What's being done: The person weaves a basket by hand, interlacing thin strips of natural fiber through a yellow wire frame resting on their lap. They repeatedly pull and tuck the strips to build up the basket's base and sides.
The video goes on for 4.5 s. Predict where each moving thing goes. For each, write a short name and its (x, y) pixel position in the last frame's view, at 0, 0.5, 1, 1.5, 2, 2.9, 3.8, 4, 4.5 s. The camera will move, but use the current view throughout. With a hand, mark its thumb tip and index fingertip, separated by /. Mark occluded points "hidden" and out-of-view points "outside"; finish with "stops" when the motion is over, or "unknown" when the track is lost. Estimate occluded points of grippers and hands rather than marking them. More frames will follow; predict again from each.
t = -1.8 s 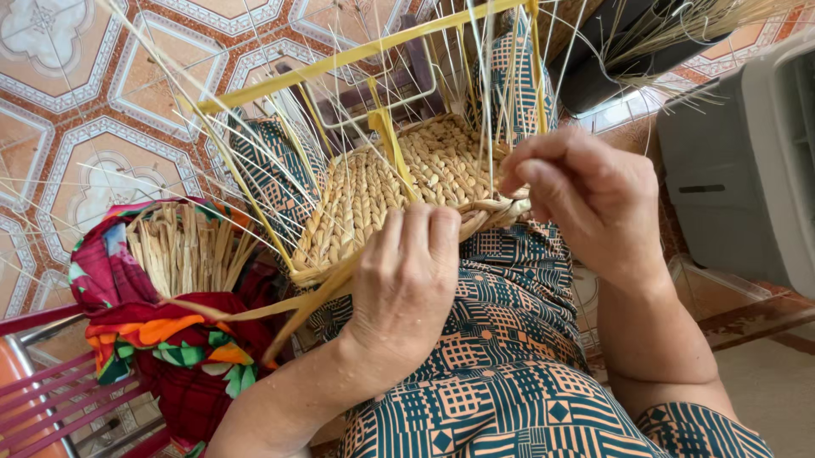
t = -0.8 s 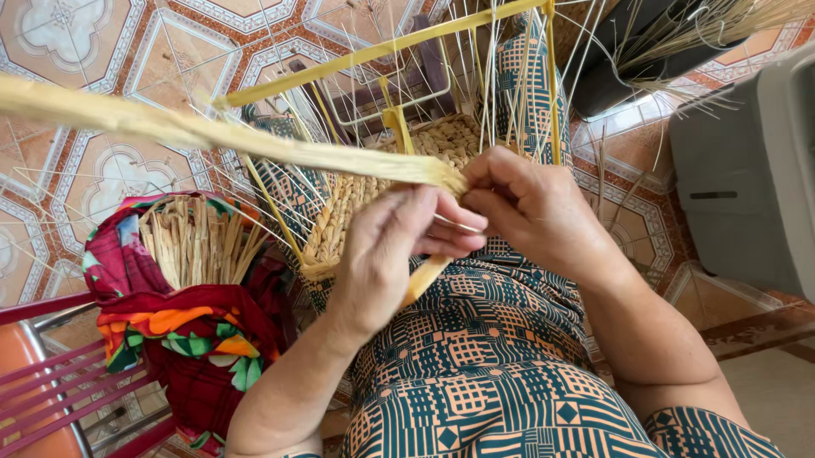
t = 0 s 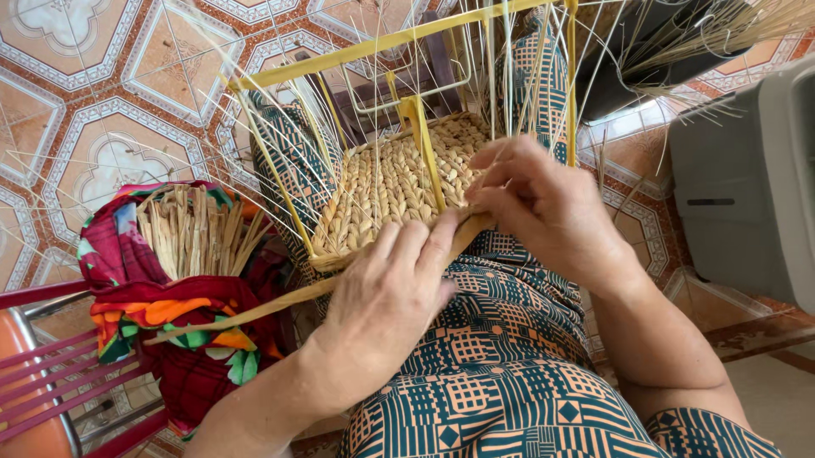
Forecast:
woven basket with yellow wire frame: (410, 155) (421, 148) (427, 150) (428, 152) stops
pale dried fiber strip: (280, 303) (415, 244) hidden hidden hidden (390, 286) (343, 292) (203, 186) (209, 168)
yellowish dried fiber strip: (469, 232) (351, 175) (394, 80) (460, 83) (440, 142) (269, 279) (343, 266) (252, 313) (291, 348)
left hand: (449, 287)/(443, 216) (414, 297)/(382, 260) (433, 209)/(425, 197) (439, 181)/(407, 124) (382, 229)/(378, 217) (113, 343)/(60, 321) (386, 339)/(374, 317) (439, 239)/(423, 224) (414, 261)/(433, 240)
right hand: (485, 189)/(490, 176) (451, 207)/(455, 192) (457, 190)/(464, 169) (452, 197)/(454, 184) (458, 207)/(463, 190) (452, 242)/(441, 173) (435, 227)/(428, 207) (445, 215)/(440, 202) (436, 213)/(433, 200)

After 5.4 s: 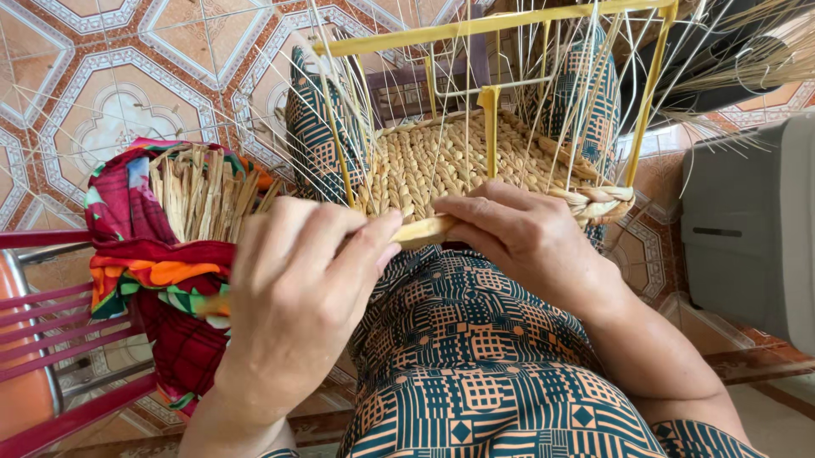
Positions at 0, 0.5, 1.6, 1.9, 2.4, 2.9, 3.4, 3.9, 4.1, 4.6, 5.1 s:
woven basket with yellow wire frame: (484, 140) (487, 143) (489, 138) (489, 144) (499, 132) (492, 137) stops
pale dried fiber strip: (279, 227) (293, 281) (437, 243) (181, 250) (446, 105) (269, 279) (260, 278) (210, 292) (224, 324) (373, 265) (394, 246)
yellowish dried fiber strip: (414, 232) (538, 130) (325, 270) (336, 285) (354, 308) (386, 313) (416, 242) (343, 191) (416, 146) (307, 245) (285, 259)
left hand: (392, 264)/(389, 231) (448, 225)/(436, 202) (397, 259)/(404, 247) (374, 289)/(366, 261) (433, 211)/(439, 213) (394, 257)/(359, 208) (389, 271)/(404, 221) (401, 220)/(381, 221) (398, 212)/(393, 203) (363, 254)/(327, 212) (351, 278)/(367, 223)
right hand: (456, 233)/(447, 206) (478, 201)/(477, 187) (471, 222)/(468, 201) (428, 240)/(426, 219) (466, 209)/(462, 194) (436, 223)/(435, 217) (448, 212)/(447, 187) (423, 210)/(422, 197) (438, 200)/(436, 185) (405, 227)/(404, 216) (412, 212)/(415, 194)

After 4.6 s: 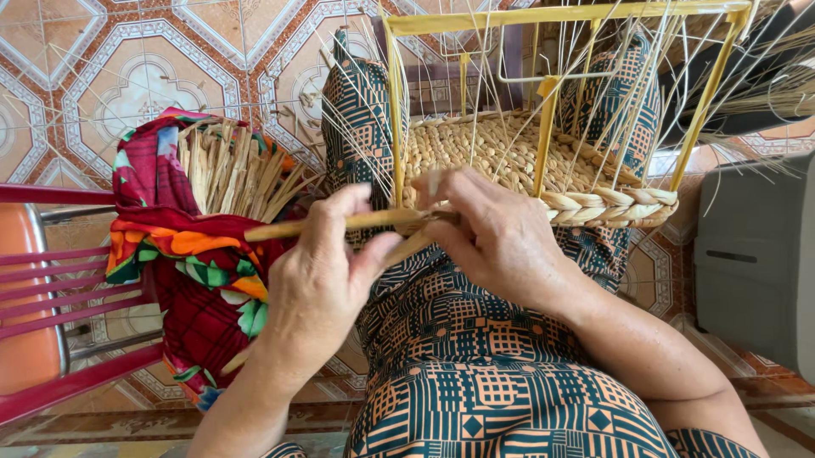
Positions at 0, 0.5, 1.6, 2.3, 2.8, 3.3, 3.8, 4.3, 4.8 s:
woven basket with yellow wire frame: (537, 131) (539, 130) (543, 136) (545, 136) (545, 136) (535, 127) (558, 93) (450, 124) (475, 91)
pale dried fiber strip: (401, 251) (424, 232) (409, 109) (345, 215) (282, 209) (387, 219) (568, 237) (564, 231) (562, 203)
yellowish dried fiber strip: (337, 224) (317, 235) (351, 266) (359, 261) (342, 226) (344, 183) (716, 124) (600, 137) (594, 122)
left hand: (391, 239)/(360, 194) (378, 261)/(402, 207) (392, 186)/(411, 171) (280, 211)/(328, 209) (391, 216)/(384, 201) (359, 207)/(360, 181) (277, 111)/(271, 93) (291, 156)/(297, 133) (309, 142)/(284, 119)
right hand: (437, 216)/(437, 204) (449, 200)/(454, 183) (415, 206)/(415, 198) (432, 199)/(412, 160) (436, 202)/(415, 159) (401, 206)/(408, 162) (773, 164)/(786, 111) (603, 146)/(604, 111) (605, 152)/(613, 122)

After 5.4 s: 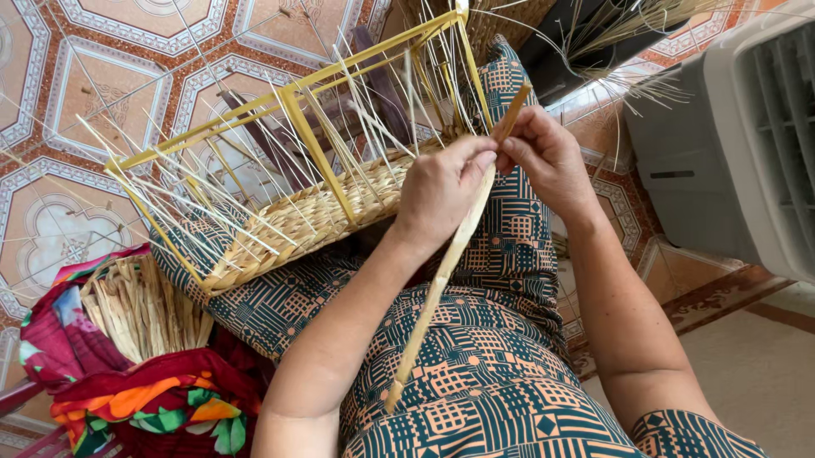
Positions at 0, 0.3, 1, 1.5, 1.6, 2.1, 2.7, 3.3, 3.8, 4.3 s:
pale dried fiber strip: (443, 277) (455, 291) (437, 285) (429, 283) (429, 283) (429, 283) (440, 280) (458, 275) (377, 338) (417, 194)
long dried fiber strip: hidden hidden hidden hidden hidden outside (319, 261) (326, 253) (323, 318) (379, 256)
left hand: (496, 154)/(497, 142) (479, 204)/(473, 161) (190, 239)/(187, 230) (178, 272)/(159, 278) (173, 267)/(161, 275) outside (484, 158)/(478, 153) (480, 162)/(468, 165) (461, 203)/(466, 168) (417, 161)/(434, 161)
right hand: (490, 130)/(485, 119) (481, 149)/(473, 148) (514, 134)/(510, 100) (579, 87)/(571, 85) (583, 86)/(571, 79) (569, 98)/(558, 87) (491, 136)/(495, 131) (490, 165)/(490, 152) (497, 131)/(493, 121) (463, 152)/(468, 144)

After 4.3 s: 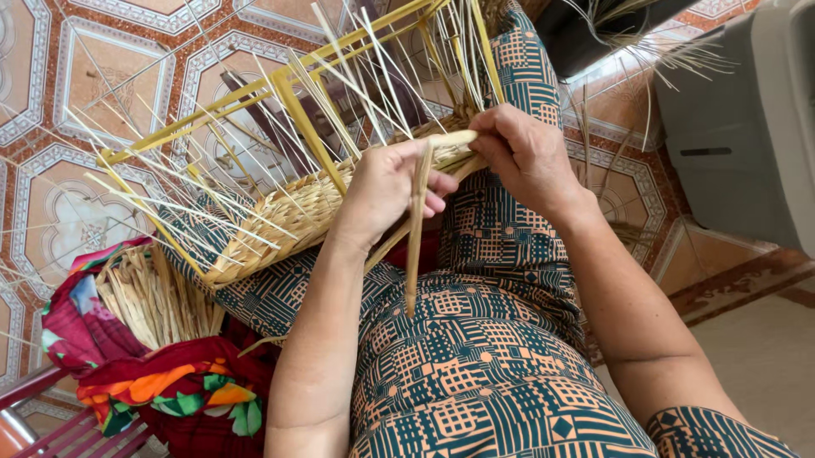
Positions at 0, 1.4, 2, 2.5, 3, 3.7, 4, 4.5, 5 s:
pale dried fiber strip: (420, 191) hidden hidden (341, 283) (442, 207) (316, 255) (348, 197) (413, 79) (378, 205)
long dried fiber strip: (386, 248) (327, 287) (326, 220) (247, 264) (302, 238) (306, 240) (267, 270) (318, 268) (411, 228)
left hand: (425, 146)/(443, 145) (434, 161)/(434, 153) (435, 162)/(415, 130) (424, 182)/(458, 168) (437, 189)/(424, 173) (424, 193)/(432, 163) (414, 177)/(397, 157) (442, 145)/(441, 149) (387, 221)/(367, 189)
right hand: (474, 136)/(480, 127) (470, 165)/(463, 141) (454, 146)/(459, 128) (455, 144)/(454, 136) (455, 170)/(445, 157) (475, 121)/(475, 117) (435, 164)/(431, 148) (453, 139)/(452, 135) (434, 151)/(442, 150)

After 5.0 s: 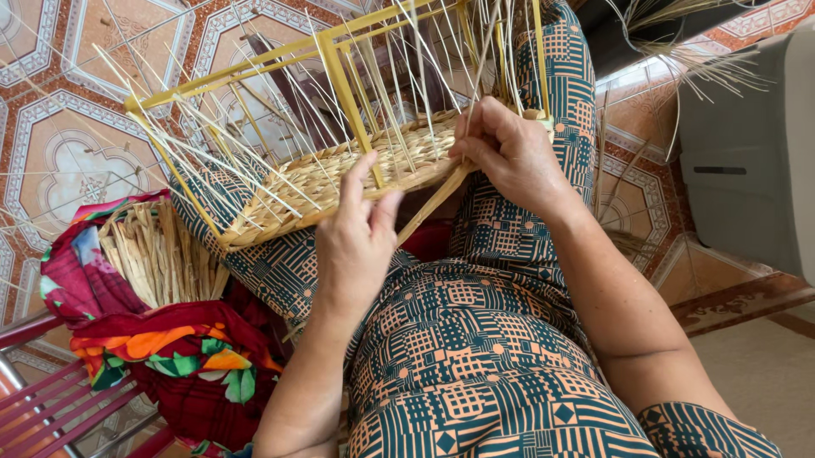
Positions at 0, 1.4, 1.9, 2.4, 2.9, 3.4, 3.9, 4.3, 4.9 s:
woven basket with yellow wire frame: (359, 131) (364, 127) (364, 127) (361, 121) (370, 122) (390, 116) stops
pale dried fiber strip: (407, 182) (422, 196) (432, 183) (378, 104) (379, 141) hidden hidden hidden hidden
long dried fiber strip: (423, 214) (235, 234) (290, 234) (260, 267) (299, 293) (401, 210) (360, 239) stops
left hand: (404, 203)/(387, 169) (431, 197)/(391, 144) (418, 224)/(406, 189) (430, 172)/(405, 165) (442, 176)/(422, 125) (383, 214)/(377, 192) (175, 204)/(165, 204) (129, 180)/(130, 185) (57, 159)/(45, 152)
right hand: (458, 138)/(466, 138) (446, 155)/(442, 153) (465, 127)/(465, 125) (440, 146)/(442, 137) (443, 151)/(440, 140) (458, 137)/(469, 139) (556, 128)/(549, 132) (544, 134)/(539, 138) (551, 143)/(545, 146)

